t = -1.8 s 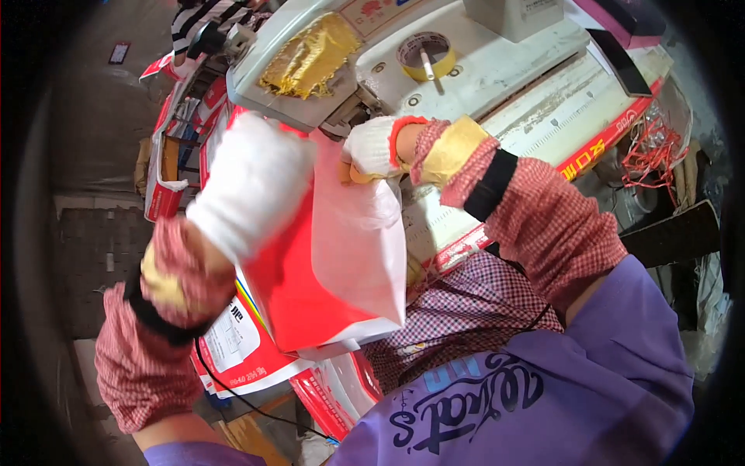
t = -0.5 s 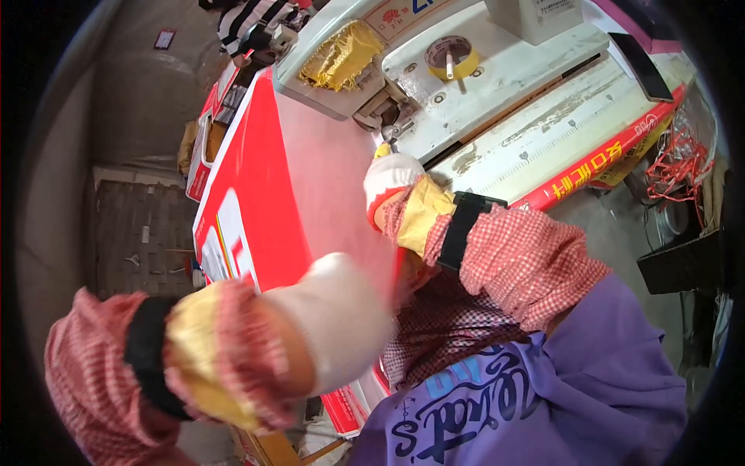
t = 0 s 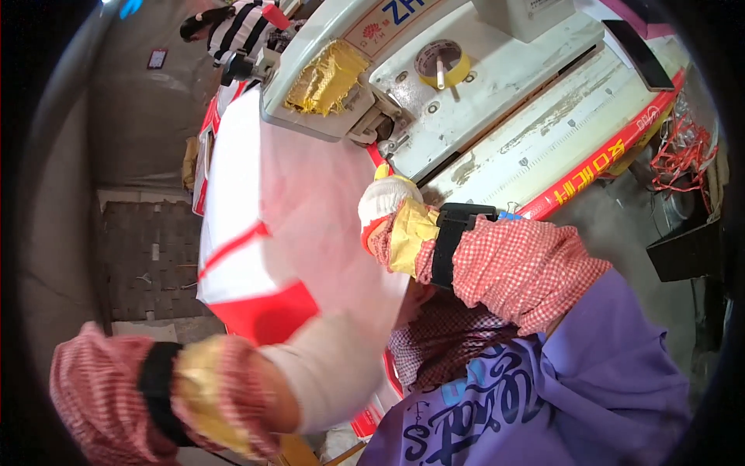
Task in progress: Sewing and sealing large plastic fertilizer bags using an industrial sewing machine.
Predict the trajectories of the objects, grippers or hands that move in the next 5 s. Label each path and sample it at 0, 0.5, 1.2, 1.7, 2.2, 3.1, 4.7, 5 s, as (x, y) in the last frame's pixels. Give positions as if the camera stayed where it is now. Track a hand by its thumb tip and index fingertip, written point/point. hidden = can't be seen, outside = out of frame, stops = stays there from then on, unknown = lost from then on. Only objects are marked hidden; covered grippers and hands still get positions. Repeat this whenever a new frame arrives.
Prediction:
red and white LUXI fertilizer bag with liner: (285, 216) (288, 192) (236, 179) (229, 220) (260, 351) (373, 393) (341, 388) (341, 388)
red and white LUXI fertilizer bag with liner: (273, 336) (273, 336) (273, 336) (273, 336) (273, 336) (273, 336) (259, 289) (244, 294)
left hand: (355, 371)/(355, 362) (348, 279)/(343, 267) (368, 200)/(362, 200) (159, 321)/(135, 308) (280, 395)/(269, 389) (445, 436)/(445, 434) (320, 246)/(326, 247) (245, 272)/(253, 275)
right hand: (378, 206)/(385, 196) (363, 196)/(368, 193) (367, 175)/(360, 175) (300, 273)/(309, 268) (338, 218)/(324, 248) (366, 323)/(358, 317) (339, 255)/(355, 241) (371, 244)/(381, 235)

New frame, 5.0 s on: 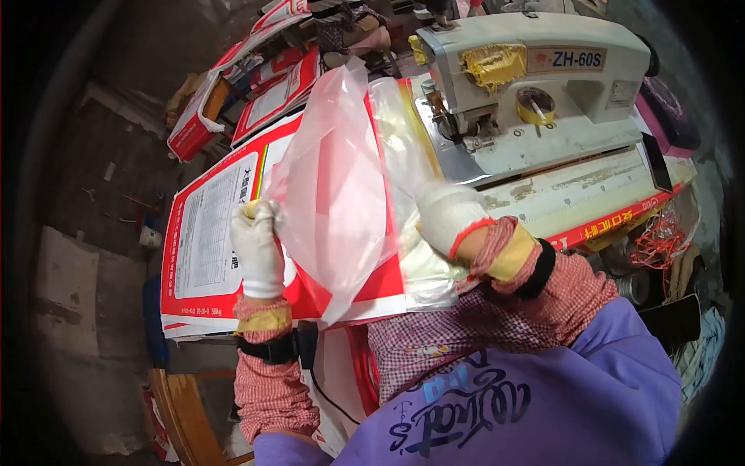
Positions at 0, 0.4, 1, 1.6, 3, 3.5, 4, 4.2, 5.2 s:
red and white LUXI fertilizer bag with liner: (279, 216) (258, 188) (309, 170) (311, 192) (478, 217) (493, 181) (437, 165) (409, 163) (447, 187)
left hand: (265, 197)/(272, 207) (365, 295)/(362, 294) (340, 90)/(340, 89) (287, 56)/(286, 56) (386, 93)/(384, 94) (419, 129)/(424, 126) (383, 46)/(380, 42) (365, 52)/(365, 50) (433, 357)/(429, 349)
right hand: (421, 223)/(431, 218) (319, 165)/(317, 159) (302, 162)/(295, 151) (302, 292)/(292, 281) (504, 294)/(492, 281) (534, 312)/(533, 313) (484, 204)/(471, 180) (437, 170)/(436, 162) (440, 204)/(435, 194)

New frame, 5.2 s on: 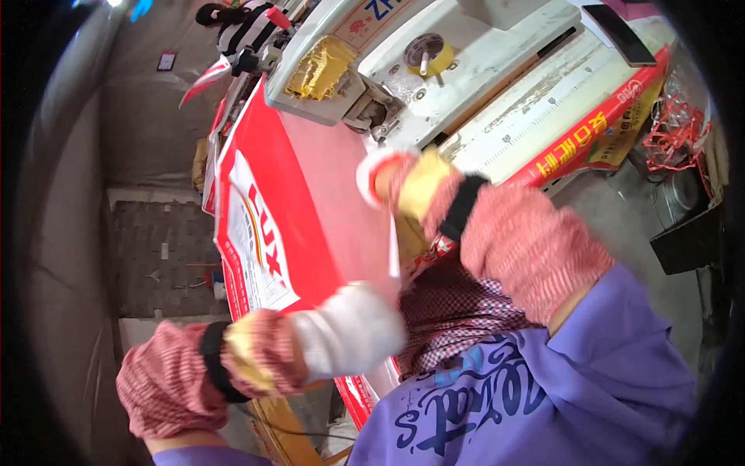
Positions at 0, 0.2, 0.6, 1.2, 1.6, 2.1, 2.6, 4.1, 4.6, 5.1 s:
red and white LUXI fertilizer bag with liner: (297, 221) (298, 202) (276, 192) (278, 190) (288, 197) (308, 198) (308, 220) (260, 174) (235, 181) (258, 296)
left hand: (366, 344)/(363, 337) (396, 336)/(392, 331) (414, 301)/(398, 295) (363, 321)/(359, 314) (371, 303)/(352, 290) (395, 293)/(365, 275) (407, 348)/(406, 344) (384, 214)/(384, 212) (219, 249)/(213, 249) (312, 379)/(309, 368)
right hand: (384, 198)/(381, 189) (403, 214)/(401, 201) (382, 173)/(383, 169) (384, 180)/(390, 177) (374, 188)/(378, 185) (391, 167)/(386, 156) (370, 183)/(373, 177) (390, 168)/(394, 162) (337, 172)/(332, 159) (333, 392)/(339, 388)

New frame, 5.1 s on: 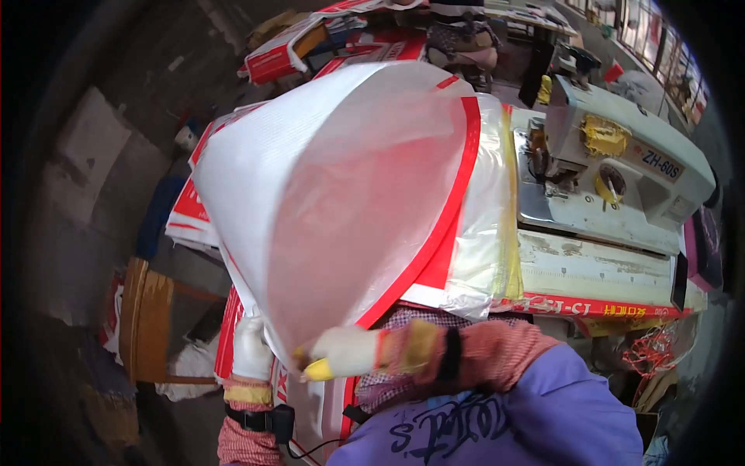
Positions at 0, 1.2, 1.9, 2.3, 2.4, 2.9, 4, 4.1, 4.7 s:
red and white LUXI fertilizer bag with liner: (326, 198) (258, 356) (389, 331) stops
red and white LUXI fertilizer bag with liner: (209, 210) (209, 210) (209, 210) (378, 169) (382, 166) (356, 173) (340, 222) (342, 222) (365, 171)
left hand: (269, 324)/(271, 307) (332, 452)/(336, 454) (348, 297)/(341, 287) (451, 228)/(442, 223) (450, 221)/(444, 220) (371, 151)/(372, 159) (459, 106)/(459, 105) (462, 95)/(463, 93) outside
right hand: (311, 366)/(312, 362) (329, 305)/(330, 302) (375, 353)/(371, 349) (486, 236)/(491, 229) (476, 227)/(482, 223) (452, 231)/(468, 228) (401, 157)/(397, 152) (407, 156)/(402, 153) (408, 303)/(404, 292)

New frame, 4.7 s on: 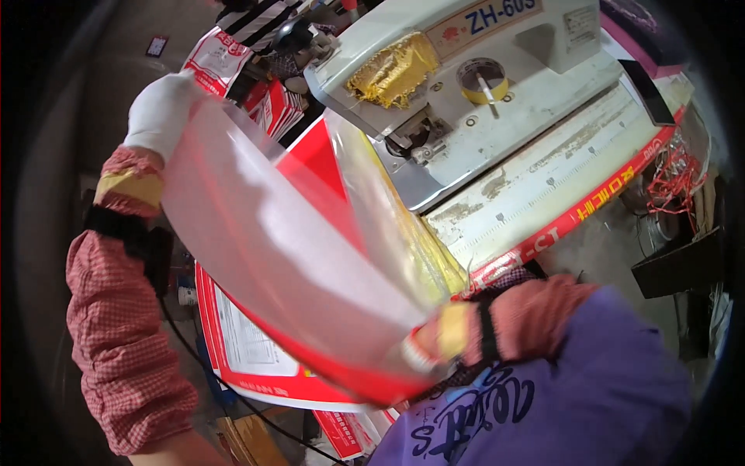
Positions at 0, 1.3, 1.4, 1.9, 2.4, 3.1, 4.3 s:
red and white LUXI fertilizer bag with liner: (291, 256) (371, 293) (371, 295) (379, 290) (366, 262) (307, 235) (298, 227)
left hand: (189, 91)/(187, 89) (375, 143)/(376, 133) (378, 139)/(378, 129) (365, 137)/(362, 134) (345, 144)/(339, 138) (364, 384)/(347, 361) (463, 386)/(453, 383)
right hand: (389, 335)/(383, 327) (517, 313)/(508, 307) (523, 301)/(512, 289) (496, 304)/(503, 296) (420, 188)/(421, 178) (417, 195)/(416, 185) (442, 248)/(439, 214)

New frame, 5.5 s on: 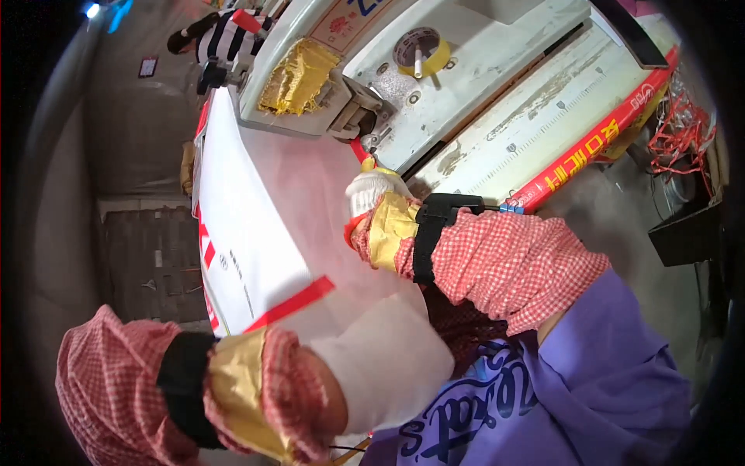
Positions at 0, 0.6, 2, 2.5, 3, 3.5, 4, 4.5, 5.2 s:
red and white LUXI fertilizer bag with liner: (285, 233) (291, 199) (228, 367) (272, 440) (344, 400) (338, 399) (305, 391) (289, 382) (289, 382)
red and white LUXI fertilizer bag with liner: hidden (276, 343) (276, 343) (276, 343) (276, 343) (276, 343) (276, 343) (276, 343) (276, 264)
left hand: (402, 381)/(396, 376) (281, 252)/(279, 241) (294, 389)/(301, 379) outside (453, 438)/(456, 438) (440, 448)/(447, 449) (422, 418)/(420, 417) (357, 404)/(355, 401) (339, 258)/(346, 260)
right hand: (365, 182)/(373, 175) (392, 188)/(397, 180) (333, 344)/(332, 349) (325, 350)/(330, 338) (371, 332)/(380, 328) (386, 335)/(394, 331) (386, 320)/(393, 314) (401, 346)/(405, 341) (360, 266)/(368, 252)

